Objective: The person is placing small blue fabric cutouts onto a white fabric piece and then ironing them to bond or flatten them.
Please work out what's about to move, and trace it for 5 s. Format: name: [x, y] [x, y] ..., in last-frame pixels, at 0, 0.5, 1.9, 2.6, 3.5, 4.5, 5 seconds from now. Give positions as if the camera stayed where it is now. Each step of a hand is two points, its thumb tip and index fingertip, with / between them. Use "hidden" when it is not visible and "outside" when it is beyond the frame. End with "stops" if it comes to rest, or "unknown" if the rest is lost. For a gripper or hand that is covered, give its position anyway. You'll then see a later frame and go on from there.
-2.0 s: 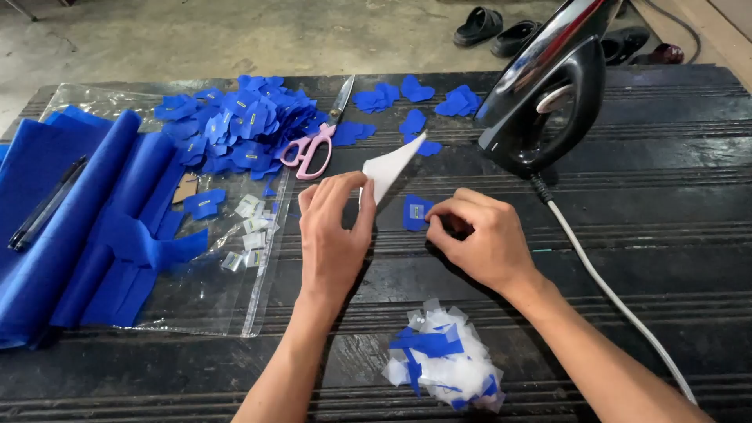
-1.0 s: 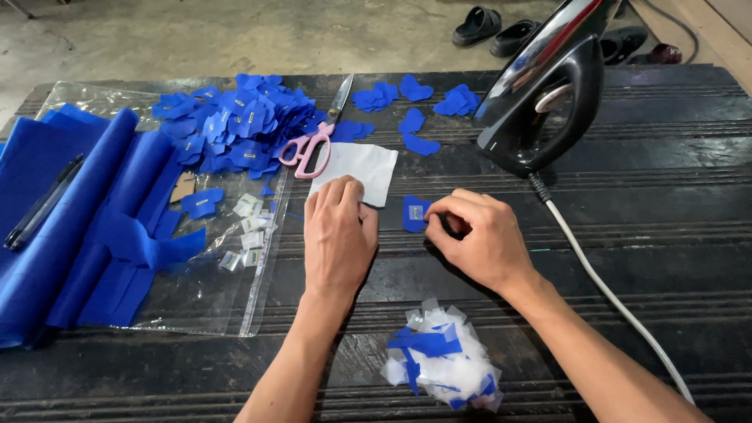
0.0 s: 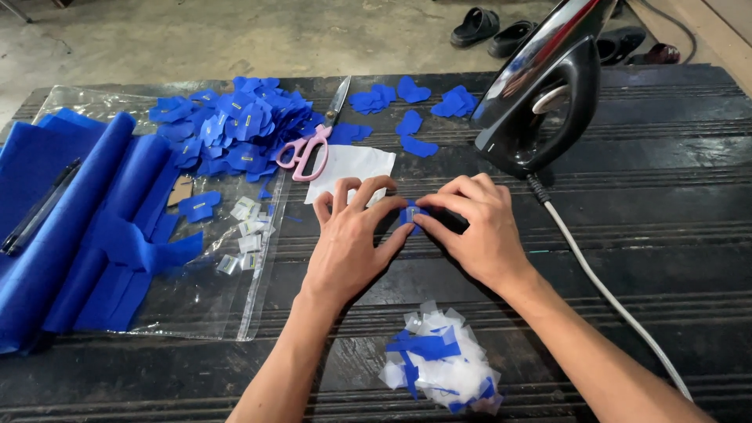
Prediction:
left hand: [408, 230]/[403, 209] [408, 230]/[405, 208] [406, 221]/[400, 209] [404, 217]/[405, 199] [401, 214]/[392, 166] [324, 162]/[326, 172] [388, 193]/[387, 195]
right hand: [417, 215]/[420, 205] [417, 216]/[421, 207] [437, 301]/[443, 292] [408, 217]/[422, 162] [415, 214]/[421, 182] [430, 207]/[418, 203] [409, 181]/[413, 147]

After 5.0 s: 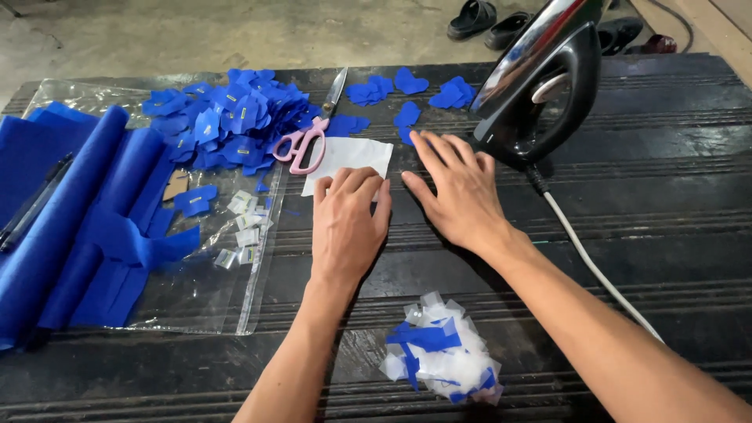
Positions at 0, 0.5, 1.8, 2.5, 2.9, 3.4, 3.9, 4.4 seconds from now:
small blue fabric cutout: [409, 137] [413, 202] [410, 204] stops
clear plastic zip bag: [188, 267] [188, 267] [188, 267] [140, 303] [141, 306] [134, 312] [143, 304] [134, 308]
left hand: [387, 184]/[386, 185] [383, 180]/[385, 185] [263, 225]/[239, 209] [232, 230]/[227, 225] [226, 228]/[223, 227] [226, 230]/[217, 214] [243, 235]/[226, 228] [220, 223]/[215, 221]
right hand: [408, 171]/[412, 137] [421, 215]/[415, 213] [422, 212]/[415, 204] [331, 234]/[321, 228] [277, 249]/[261, 229] [280, 245]/[264, 226] [284, 247]/[286, 246] [286, 247]/[292, 245]

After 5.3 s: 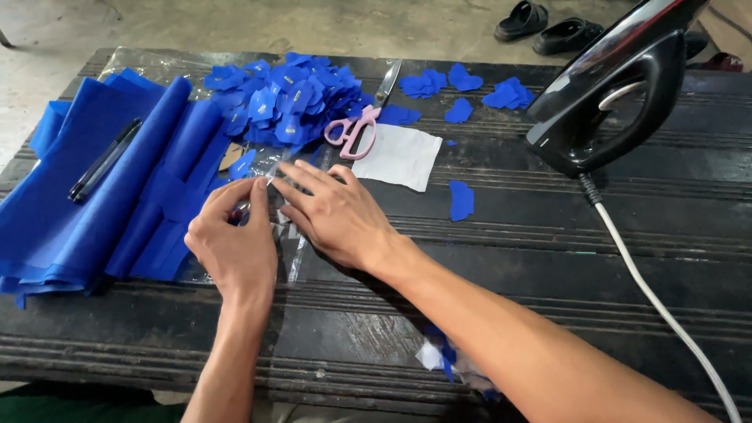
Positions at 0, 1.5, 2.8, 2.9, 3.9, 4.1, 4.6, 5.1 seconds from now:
clear plastic zip bag: [202, 268] [199, 270] [251, 257] stops
bunch of small clear labels: [282, 214] [330, 191] [343, 199] stops
small clear printed label: hidden hidden [421, 271] [421, 271] [422, 251] [422, 247] [399, 235] [445, 198]
small blank translucent film square: hidden [441, 227] [441, 227] [441, 227] [444, 226] [443, 231] [497, 200] [474, 285]
left hand: [261, 185]/[261, 179] [270, 195]/[266, 187] [391, 212]/[394, 207] [412, 220]/[412, 208] [443, 269]/[429, 266] [429, 247]/[419, 241] [411, 221]/[404, 219] [434, 201]/[442, 182]
right hand: [279, 209]/[270, 182] [300, 245]/[299, 245] [412, 197]/[405, 193] [428, 204]/[421, 200] [448, 234]/[448, 223] [447, 237]/[444, 232] [506, 189]/[491, 192] [482, 278]/[474, 280]

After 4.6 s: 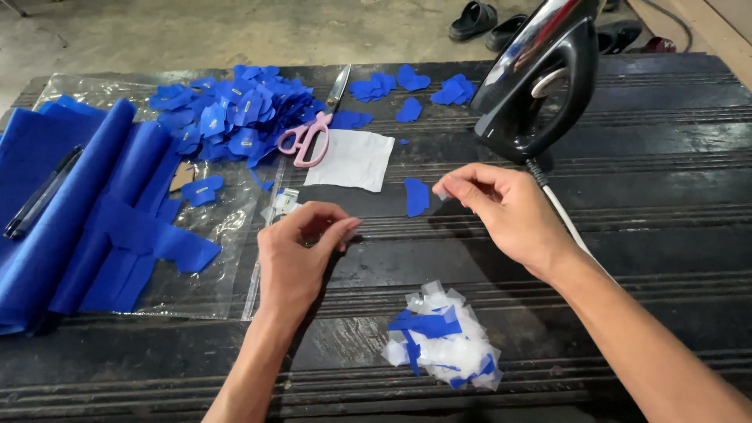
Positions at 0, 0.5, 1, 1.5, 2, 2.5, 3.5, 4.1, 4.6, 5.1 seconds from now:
small clear printed label: [350, 236] [392, 196] [416, 192] [419, 192] [417, 185] [412, 194] stops
small blank translucent film square: [443, 193] [428, 277] hidden hidden hidden hidden hidden hidden hidden hidden
left hand: [360, 221]/[353, 221] [382, 200]/[387, 180] [411, 194]/[414, 168] [412, 198]/[408, 163] [407, 210]/[406, 181] [414, 208]/[406, 182] [408, 210]/[407, 180] stops
right hand: [447, 181]/[435, 186] [432, 270]/[426, 272] [422, 201]/[421, 175] [423, 199]/[421, 192] [420, 194]/[421, 186] [417, 201]/[416, 194] [417, 203]/[415, 190] [418, 203]/[414, 186] [417, 204]/[415, 183] [417, 206]/[419, 171]

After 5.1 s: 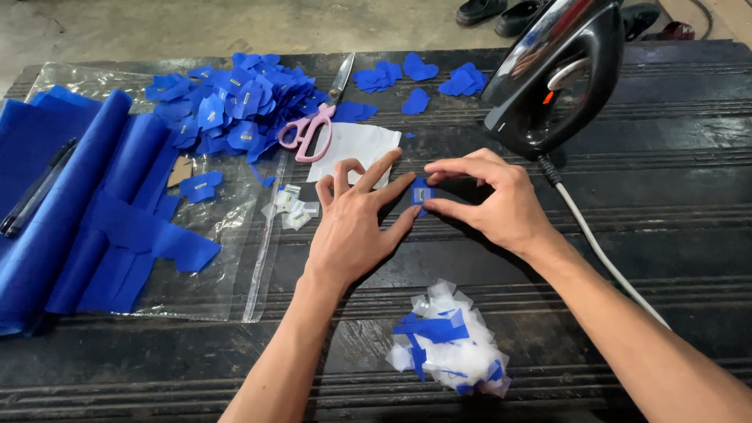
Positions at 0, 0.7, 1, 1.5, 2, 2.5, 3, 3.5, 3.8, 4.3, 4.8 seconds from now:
white fabric square: [355, 150] [360, 153] [387, 151] [416, 178] [424, 193] stops
black clothes iron: [556, 74] [556, 74] [556, 74] [556, 74] [556, 74] [556, 74] [556, 74] [562, 63] [543, 65] [492, 158] [527, 224]
left hand: [415, 210]/[414, 178] [363, 188]/[359, 162] [384, 180]/[387, 171] [419, 201]/[417, 173] [392, 192]/[388, 182] [392, 190]/[387, 182] [394, 191]/[385, 186] [391, 191]/[385, 187] stops
right hand: [425, 205]/[428, 168] [426, 202]/[428, 155] [445, 174]/[427, 145] [469, 150]/[441, 152] [471, 157]/[455, 170] [452, 204]/[454, 181] [546, 146]/[524, 143] [589, 80]/[601, 79] [567, 48]/[589, 55] [468, 110]/[506, 116] [480, 192]/[524, 188]

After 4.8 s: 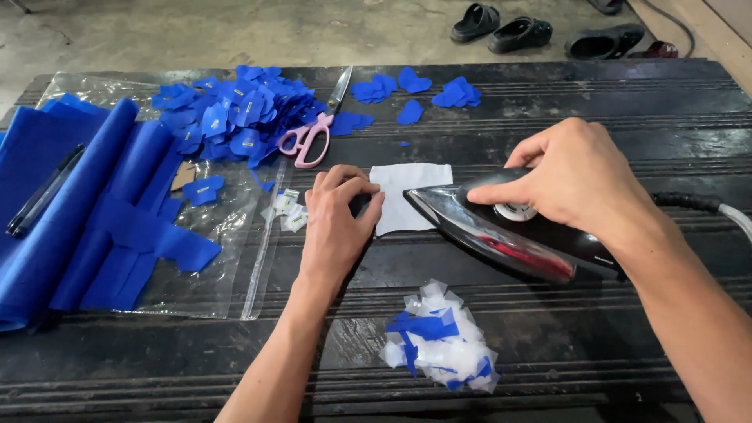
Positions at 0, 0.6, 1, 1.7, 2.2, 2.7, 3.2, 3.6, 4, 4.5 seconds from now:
white fabric square: [411, 199] [411, 199] [411, 199] [411, 199] [411, 199] [411, 199] [411, 199] [412, 195] [401, 185] [393, 174]
black clothes iron: [511, 226] [510, 230] [513, 230] [516, 217] [515, 224] [537, 80] stops
left hand: [382, 197]/[379, 194] [382, 195]/[378, 194] [382, 196]/[380, 195] [380, 196]/[378, 195] [380, 196]/[377, 195] [379, 196]/[377, 196] [378, 189]/[378, 189] [433, 246]/[414, 192] [403, 208]/[400, 207] [388, 190]/[389, 190]
right hand: [468, 195]/[509, 192] [471, 201]/[508, 182] [474, 201]/[510, 181] [480, 197]/[514, 176] [479, 203]/[509, 177] [564, 43]/[590, 61] [577, 54]/[583, 79] [582, 58]/[578, 99] [485, 166]/[488, 167] [419, 203]/[412, 195]

